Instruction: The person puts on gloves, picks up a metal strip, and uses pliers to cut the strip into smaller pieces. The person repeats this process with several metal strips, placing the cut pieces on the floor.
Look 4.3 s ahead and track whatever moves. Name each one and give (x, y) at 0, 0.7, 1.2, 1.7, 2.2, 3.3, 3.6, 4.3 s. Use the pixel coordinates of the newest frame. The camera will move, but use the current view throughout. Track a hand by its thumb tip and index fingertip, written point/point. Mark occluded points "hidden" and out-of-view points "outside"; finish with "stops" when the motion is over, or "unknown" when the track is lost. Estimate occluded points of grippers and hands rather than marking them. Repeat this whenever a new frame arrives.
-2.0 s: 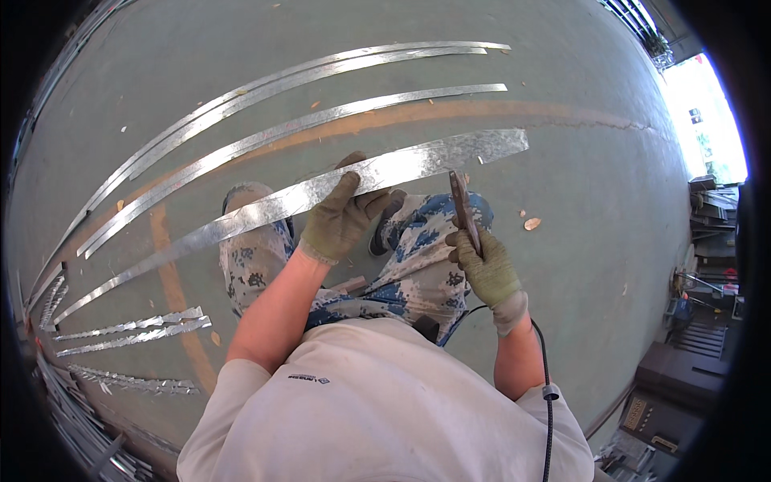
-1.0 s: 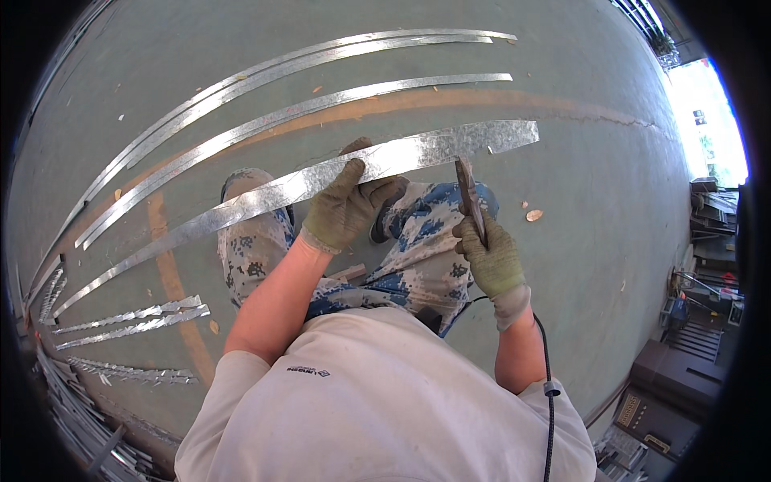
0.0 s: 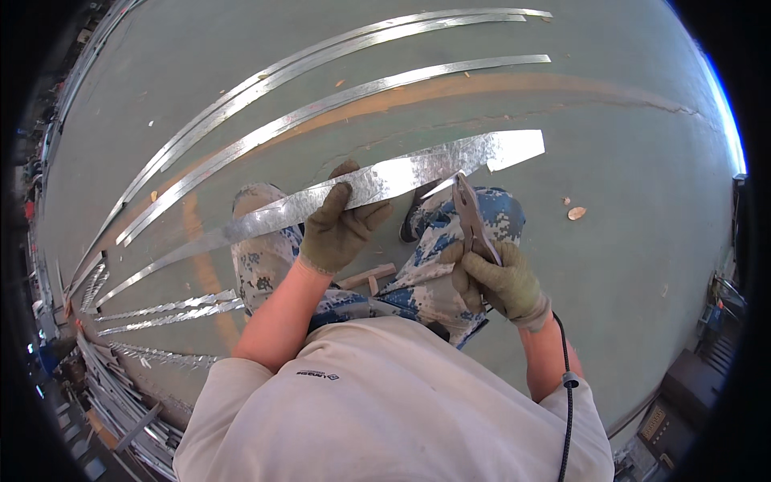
long shiny metal strip: (343, 193) (346, 187) (317, 194) (282, 206) (286, 206) (291, 208) (303, 207) (288, 206)
metal pliers: (472, 224) (462, 219) (460, 232) (422, 236) (432, 224) (423, 228) (418, 233) (413, 235)
left hand: (334, 190)/(349, 163) (332, 187)/(347, 162) (318, 194)/(331, 179) (320, 182)/(338, 164) (335, 182)/(354, 161) (341, 185)/(363, 166) (338, 191)/(359, 167) (309, 186)/(333, 165)
right hand: (466, 259)/(450, 260) (473, 257)/(438, 263) (451, 255)/(422, 247) (416, 265)/(413, 249) (420, 254)/(424, 242) (412, 256)/(409, 256) (413, 266)/(401, 268) (408, 262)/(391, 254)

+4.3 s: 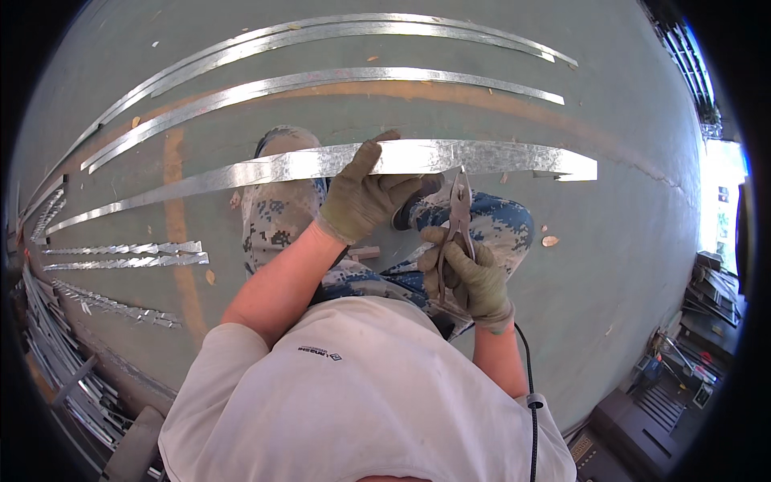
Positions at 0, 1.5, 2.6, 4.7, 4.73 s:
long shiny metal strip: (340, 160) (318, 164) (333, 163) (301, 154) (301, 154)
metal pliers: (459, 223) (447, 214) (440, 217) (492, 208) (493, 208)
left hand: (373, 147)/(401, 135) (376, 145)/(404, 137) (372, 147)/(403, 139) (371, 129)/(399, 120) (370, 129)/(399, 120)
right hand: (451, 247)/(429, 236) (432, 236)/(433, 229) (424, 244)/(417, 238) (491, 240)/(460, 215) (490, 240)/(460, 215)

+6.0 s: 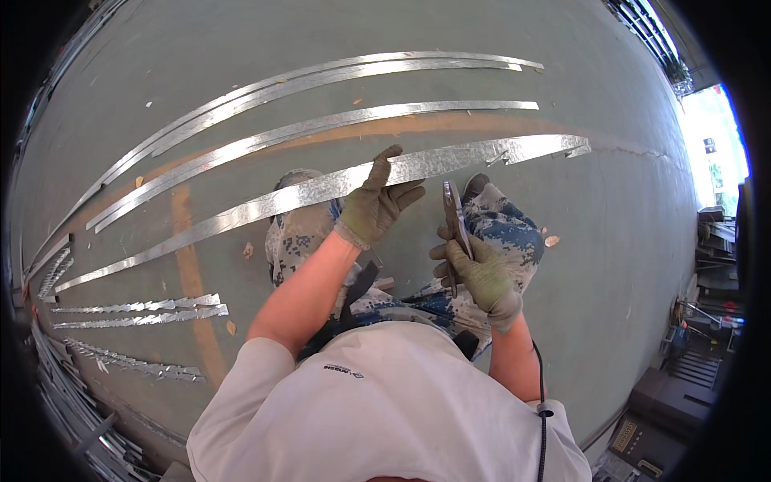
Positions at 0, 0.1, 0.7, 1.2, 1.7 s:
metal pliers: (455, 223) (457, 223) (443, 216) stops
right hand: (451, 242)/(441, 234) (451, 240)/(443, 233) (437, 238)/(438, 232) (434, 235)/(438, 224) (428, 240)/(424, 240)

